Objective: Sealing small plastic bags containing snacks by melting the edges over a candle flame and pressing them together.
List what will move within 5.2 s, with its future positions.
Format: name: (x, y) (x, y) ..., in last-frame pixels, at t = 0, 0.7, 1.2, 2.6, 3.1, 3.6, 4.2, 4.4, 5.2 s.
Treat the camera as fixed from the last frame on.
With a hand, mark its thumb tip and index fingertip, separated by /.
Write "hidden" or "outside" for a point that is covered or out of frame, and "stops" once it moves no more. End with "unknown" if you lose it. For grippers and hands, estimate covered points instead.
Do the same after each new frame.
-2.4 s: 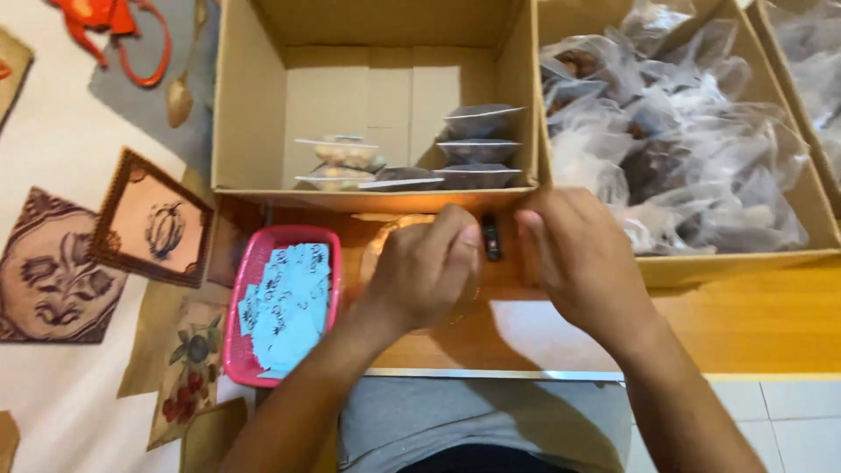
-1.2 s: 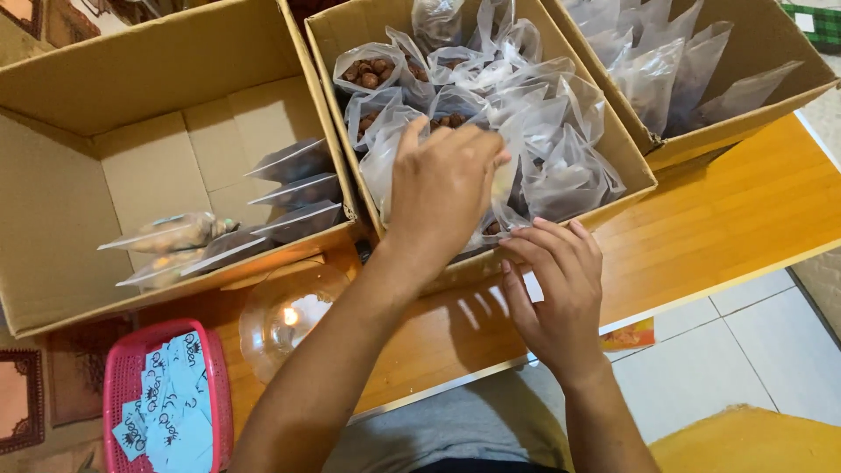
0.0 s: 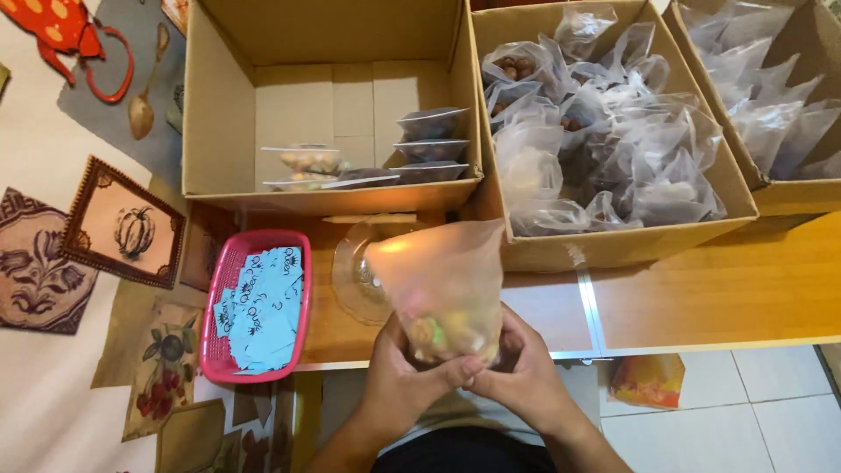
clear plastic bag of colorful snacks: (444, 297) (441, 308) (435, 292) (415, 299) (403, 301) (433, 348) (437, 381) (438, 375) (419, 338)
left hand: (482, 361)/(462, 315) (455, 356)/(456, 343) (466, 369)/(454, 314) (440, 345)/(438, 318) (422, 330)/(425, 323) (442, 372)/(440, 344) (443, 410)/(455, 376) (444, 403)/(452, 386) (424, 412)/(431, 328)
right hand: (460, 373)/(456, 313) (463, 353)/(469, 369) (449, 373)/(446, 337) (448, 356)/(438, 323) (443, 356)/(427, 342) (485, 332)/(463, 286) (456, 332)/(432, 330) (439, 309)/(443, 315) (462, 323)/(469, 325)

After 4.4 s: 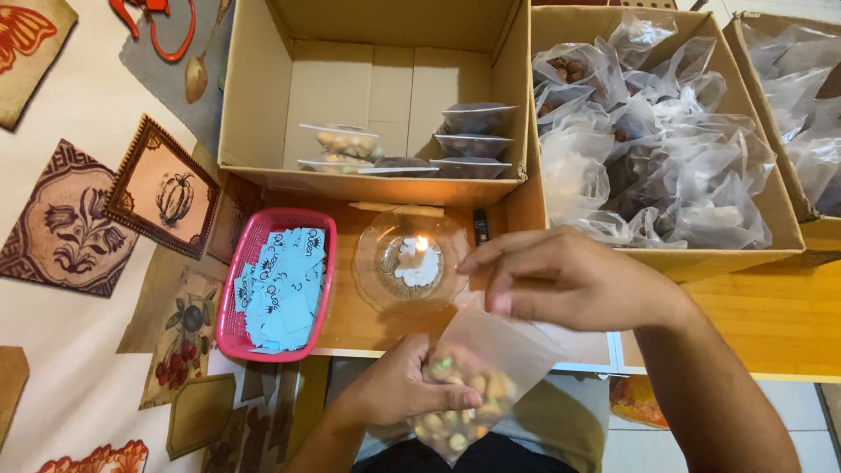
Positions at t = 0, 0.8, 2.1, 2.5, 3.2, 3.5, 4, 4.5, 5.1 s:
clear plastic bag of colorful snacks: (478, 376) (460, 336) (327, 362) (322, 350) (361, 337) (411, 343) (441, 347) (454, 361) (438, 330)
small blue printed paper label: hidden hidden hidden hidden (323, 275) (416, 290) (463, 331) (458, 358) (438, 345)
left hand: (479, 404)/(483, 387) (459, 411)/(463, 326) (345, 397)/(336, 363) (334, 384)/(330, 361) (369, 380)/(373, 352) (421, 384)/(413, 363) (454, 386)/(425, 387) (465, 393)/(472, 345) (436, 356)/(450, 324)
right hand: (494, 310)/(493, 316) (518, 327)/(520, 329) (255, 273)/(278, 253) (275, 248)/(270, 250) (341, 254)/(334, 258) (442, 280)/(437, 276) (484, 310)/(476, 314) (504, 316)/(495, 341) (445, 328)/(482, 327)

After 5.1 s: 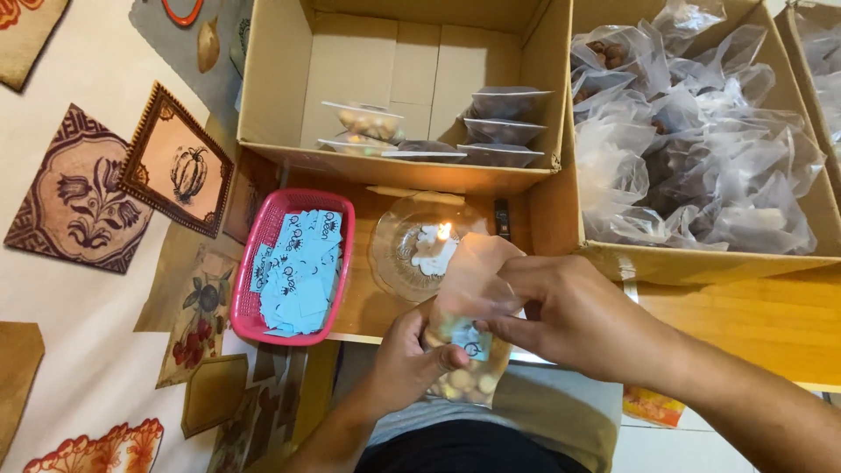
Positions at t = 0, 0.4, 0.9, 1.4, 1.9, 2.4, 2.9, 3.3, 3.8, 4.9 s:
clear plastic bag of colorful snacks: (470, 326) (473, 330) (482, 350) (491, 362) (469, 338) (488, 340) (500, 337) (503, 349) (503, 372) (491, 338)
small blue printed paper label: (470, 342) (476, 358) (470, 397) (469, 415) (475, 391) (490, 373) (497, 377) (504, 381) hidden hidden
left hand: (470, 354)/(480, 319) (469, 350)/(479, 325) (464, 409)/(486, 358) (474, 426)/(490, 373) (476, 397)/(483, 335) (456, 337)/(464, 322) (453, 321)/(455, 314) (454, 328)/(452, 318) (443, 350)/(453, 352) (438, 331)/(444, 324)
right hand: (480, 325)/(519, 326) (475, 339)/(517, 345) (517, 336)/(514, 331) (557, 383)/(510, 346) (581, 356)/(532, 249) (546, 325)/(530, 324) (560, 317)/(554, 309) (565, 320)/(559, 309) (578, 349)/(567, 352) (554, 335)/(545, 323)

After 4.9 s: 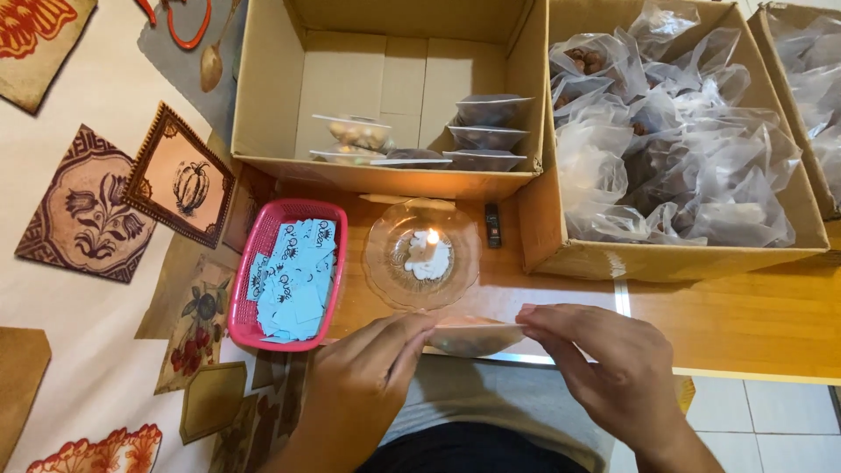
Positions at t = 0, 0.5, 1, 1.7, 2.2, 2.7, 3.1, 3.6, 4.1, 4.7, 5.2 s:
clear plastic bag of colorful snacks: (473, 336) (487, 339) (463, 341) (481, 336) (485, 358) (490, 357) (479, 339) (486, 344) (462, 339) (468, 334) (487, 352)
left hand: (422, 331)/(428, 324) (469, 344)/(474, 340) (462, 342)/(458, 348) (441, 341)/(443, 338) (421, 354)/(439, 371) (448, 360)/(449, 349) (435, 332)/(440, 333) (455, 331)/(456, 343) (472, 353)/(459, 315) (439, 336)/(439, 332) (427, 348)/(443, 354)
right hand: (533, 331)/(524, 320) (520, 357)/(521, 316) (469, 348)/(476, 339) (546, 334)/(547, 325) (561, 348)/(553, 354) (551, 368)/(547, 359) (540, 335)/(532, 329) (544, 345)/(546, 329) (472, 343)/(466, 335) (519, 333)/(513, 323) (546, 342)/(544, 350)

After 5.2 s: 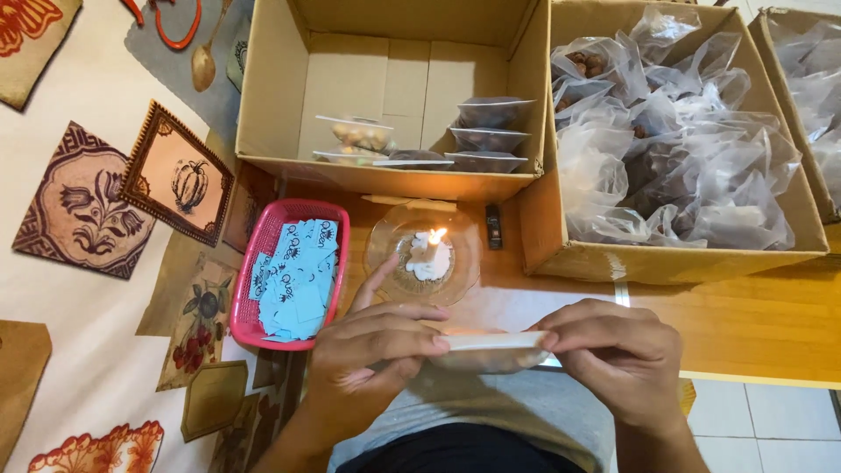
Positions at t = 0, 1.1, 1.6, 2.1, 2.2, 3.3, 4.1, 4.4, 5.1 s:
clear plastic bag of colorful snacks: (489, 351) (488, 329) (470, 339) (462, 348) (459, 341) (480, 342) (468, 333) (475, 336) (461, 345)
left hand: (430, 346)/(445, 351) (444, 341)/(447, 342) (463, 345)/(460, 354) (442, 344)/(447, 343) (436, 341)/(435, 340) (432, 355)/(442, 349) (425, 327)/(429, 334) (446, 334)/(451, 341) (446, 340)/(452, 334)
right hand: (548, 341)/(546, 349) (541, 332)/(541, 328) (473, 358)/(473, 343) (485, 346)/(483, 335) (501, 335)/(498, 325) (543, 337)/(524, 342) (516, 326)/(514, 323) (492, 367)/(493, 319) (476, 337)/(482, 325)

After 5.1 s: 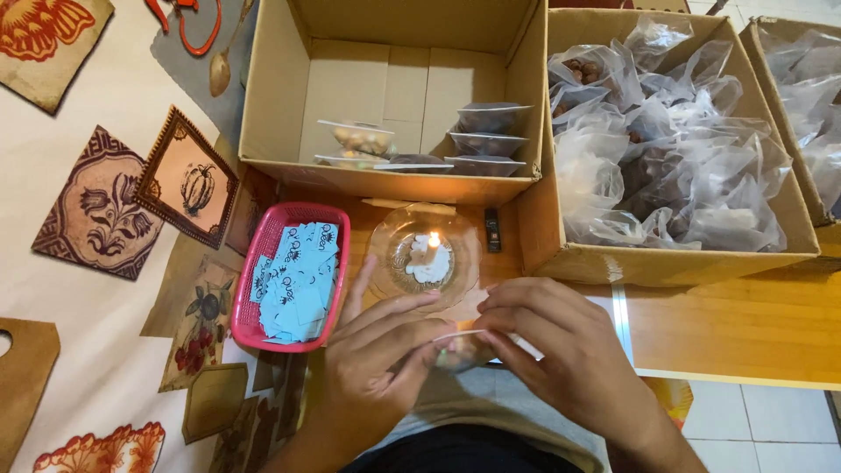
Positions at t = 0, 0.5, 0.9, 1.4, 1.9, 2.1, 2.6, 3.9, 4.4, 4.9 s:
clear plastic bag of colorful snacks: (463, 344) (470, 367) (474, 356) (477, 363) (480, 346) (479, 341) (461, 328) (462, 335) (460, 336) (455, 350)
small blue printed paper label: hidden (482, 390) (479, 377) hidden hidden hidden hidden hidden hidden (460, 368)
left hand: (448, 340)/(454, 333) (435, 342)/(439, 332) (437, 347)/(439, 335) (426, 355)/(438, 365) (427, 362)/(446, 352) (432, 340)/(445, 325) (413, 328)/(429, 320) (440, 344)/(448, 340) (442, 337)/(447, 328) (426, 336)/(432, 328)
right hand: (477, 336)/(483, 325) (522, 334)/(517, 326) (527, 336)/(516, 328) (539, 358)/(527, 355) (531, 350)/(521, 339) (534, 339)/(519, 339) (541, 323)/(533, 323) (479, 335)/(485, 331) (487, 334)/(487, 327) (493, 325)/(493, 328)

